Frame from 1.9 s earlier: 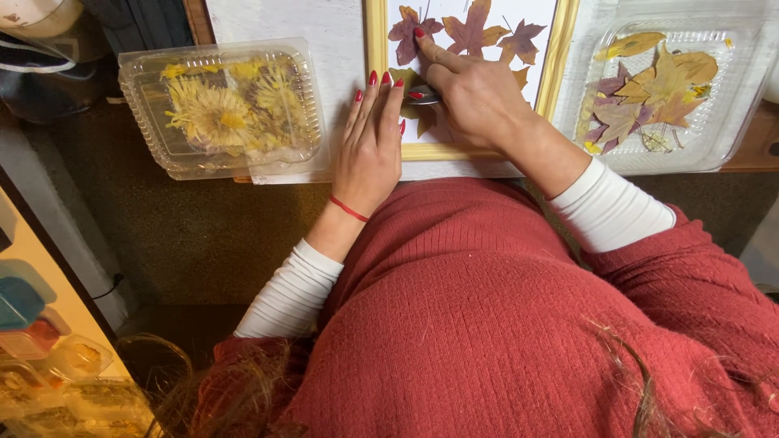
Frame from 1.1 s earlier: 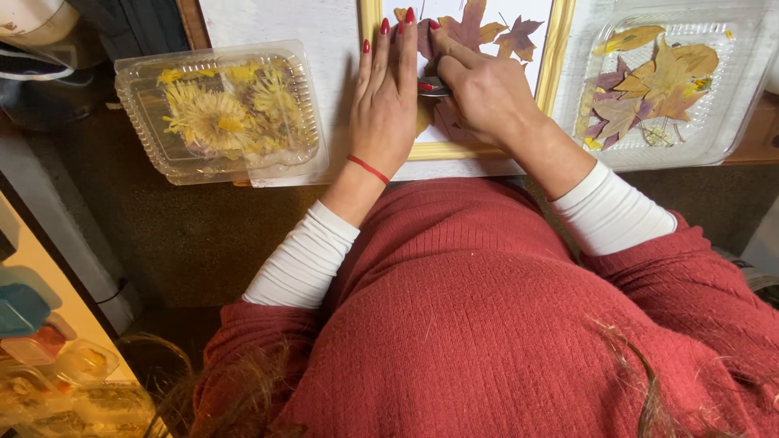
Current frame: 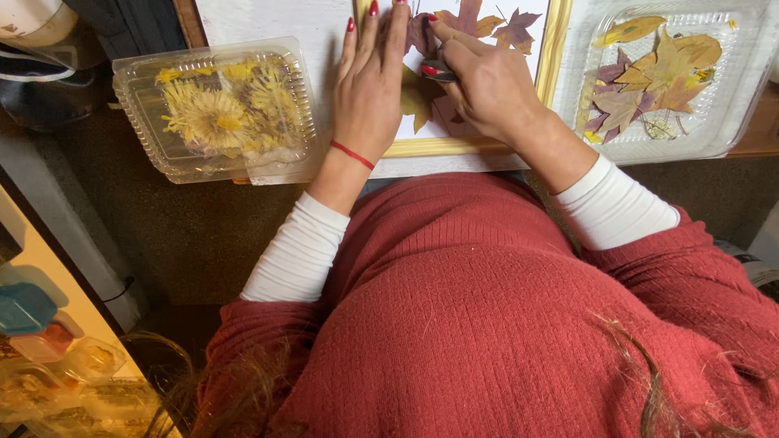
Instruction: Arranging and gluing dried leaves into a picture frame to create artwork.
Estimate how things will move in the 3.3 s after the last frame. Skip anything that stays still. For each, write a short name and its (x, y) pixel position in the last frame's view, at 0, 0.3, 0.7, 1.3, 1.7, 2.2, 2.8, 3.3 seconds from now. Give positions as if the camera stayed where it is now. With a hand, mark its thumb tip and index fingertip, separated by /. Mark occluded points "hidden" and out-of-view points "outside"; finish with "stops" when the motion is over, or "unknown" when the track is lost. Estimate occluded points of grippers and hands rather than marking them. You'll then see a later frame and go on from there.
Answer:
silver metal tweezers: (441, 72) (494, 74) (513, 150) (462, 134) (482, 76) (489, 158) (533, 137) (550, 93)
left hand: (383, 63)/(398, 2) (358, 86)/(358, 31) (379, 182)/(394, 160) (366, 171)/(378, 152) (364, 170)/(374, 149) (366, 172)/(377, 151) (371, 176)/(382, 153) (385, 179)/(385, 147)
right hand: (449, 80)/(454, 62) (500, 76)/(487, 47) (512, 143)/(513, 144) (466, 137)/(475, 123) (490, 91)/(491, 64) (491, 145)/(487, 133) (526, 120)/(538, 125) (552, 80)/(548, 58)

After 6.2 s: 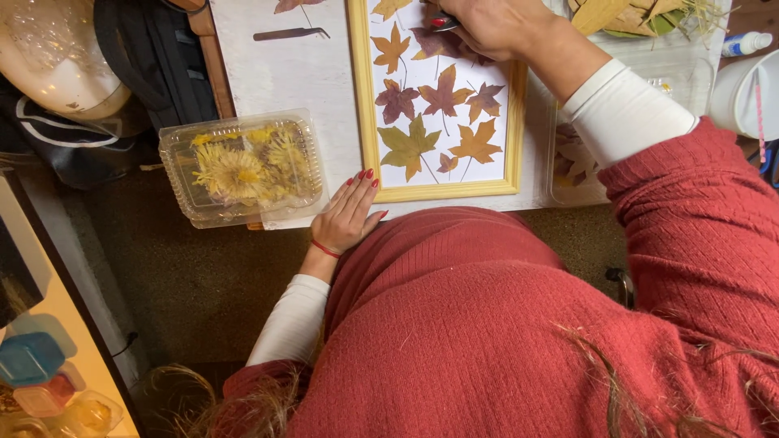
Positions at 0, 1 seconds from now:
silver metal tweezers: (446, 24) (431, 18)
right hand: (448, 31)/(432, 6) (411, 36)/(407, 26)

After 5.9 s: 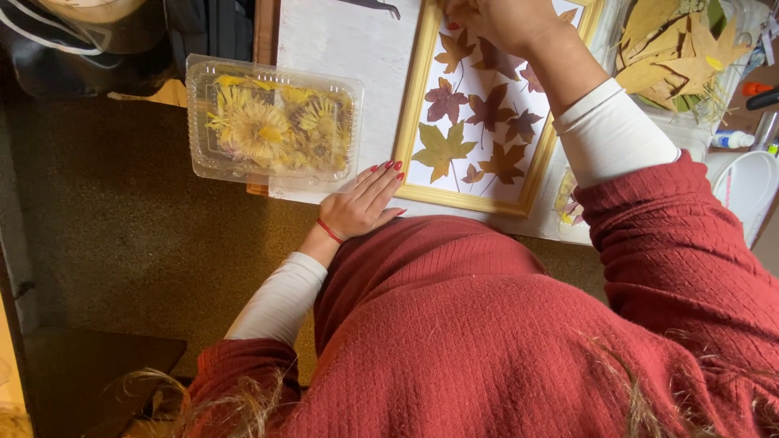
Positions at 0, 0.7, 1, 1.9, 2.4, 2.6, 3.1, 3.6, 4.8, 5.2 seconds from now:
silver metal tweezers: hidden hidden hidden (468, 8) hidden hidden hidden outside outside outside
dark curved-tip tweezers: (369, 4) (369, 4) (369, 4) (369, 4) (369, 4) (369, 4) (351, 2) outside outside outside
left hand: (403, 207)/(400, 172) (403, 206)/(399, 170) (406, 207)/(401, 170) (417, 209)/(411, 173) (417, 207)/(410, 171) (415, 208)/(408, 173) (413, 208)/(407, 174) (416, 209)/(411, 175) stops

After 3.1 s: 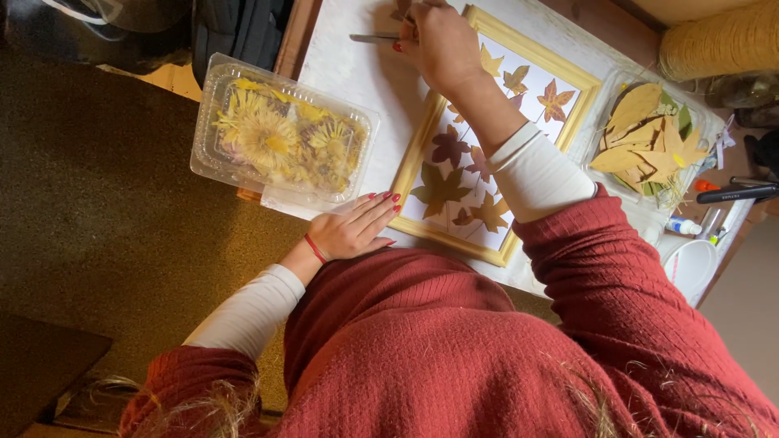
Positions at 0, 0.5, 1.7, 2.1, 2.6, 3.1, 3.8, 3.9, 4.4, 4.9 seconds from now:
silver metal tweezers: hidden (567, 31) (495, 63) (494, 37) (438, 35) (371, 16) (496, 121) (497, 134) (494, 131) (475, 129)
dark curved-tip tweezers: (383, 38) (577, 31) (492, 58) (497, 33) (438, 26) (365, 24) (345, 25) stops
left hand: (392, 239)/(394, 205) (394, 240)/(397, 206) (396, 238)/(398, 203) (398, 236)/(401, 203) (389, 238)/(394, 202) (381, 223)/(391, 189) (373, 210)/(388, 183) (391, 203)/(407, 175) (443, 140)/(461, 111) (443, 142)/(461, 109)
right hand: (405, 44)/(413, 34) (544, 32)/(537, 30) (471, 65)/(484, 65) (458, 39)/(472, 47) (413, 28)/(424, 21) (366, 50)/(381, 44) (492, 125)/(497, 105) (495, 139)/(505, 112) (496, 139)/(512, 101) (479, 134)/(495, 100)

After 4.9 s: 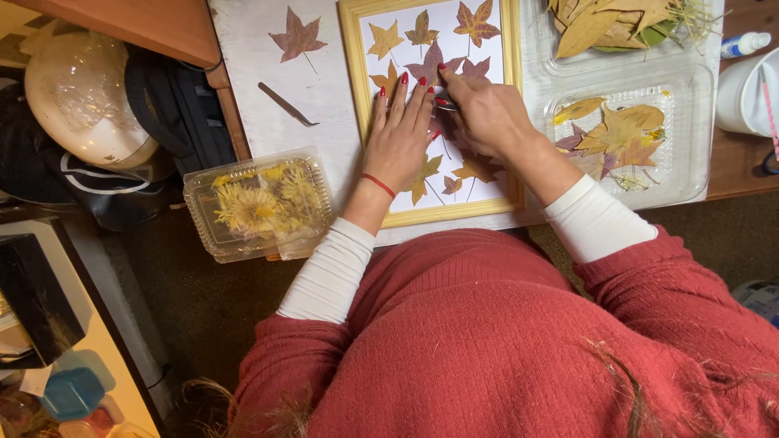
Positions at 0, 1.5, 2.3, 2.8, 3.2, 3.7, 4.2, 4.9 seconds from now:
silver metal tweezers: (447, 106) hidden hidden (454, 40) (448, 51) hidden hidden hidden
left hand: (430, 133)/(428, 94) (434, 87)/(430, 35) (422, 78)/(410, 27) (407, 92)/(396, 42) (395, 106)/(383, 55) (421, 98)/(419, 52) (410, 89)/(419, 45) (402, 89)/(419, 46)
right hand: (454, 107)/(447, 67) (467, 13)/(468, 16) (484, 14)/(492, 16) (460, 45)/(448, 2) (462, 57)/(438, 11) unknown

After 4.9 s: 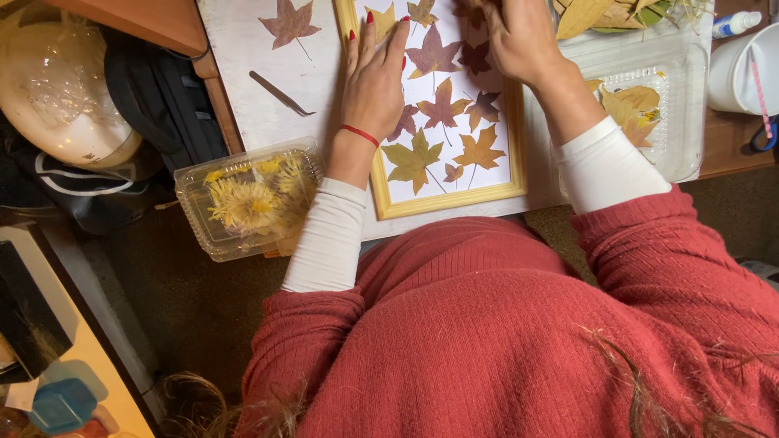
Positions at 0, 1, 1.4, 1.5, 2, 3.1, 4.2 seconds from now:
left hand: (388, 65)/(403, 17) (385, 55)/(417, 8) (384, 58)/(417, 7) (388, 55)/(419, 7) (391, 56)/(417, 11) (377, 61)/(402, 14) (360, 60)/(364, 16)
right hand: (483, 4)/outside (509, 36)/(502, 7) (506, 44)/(500, 20) (504, 47)/(494, 19) (503, 47)/(492, 19) outside (447, 17)/(447, 11)

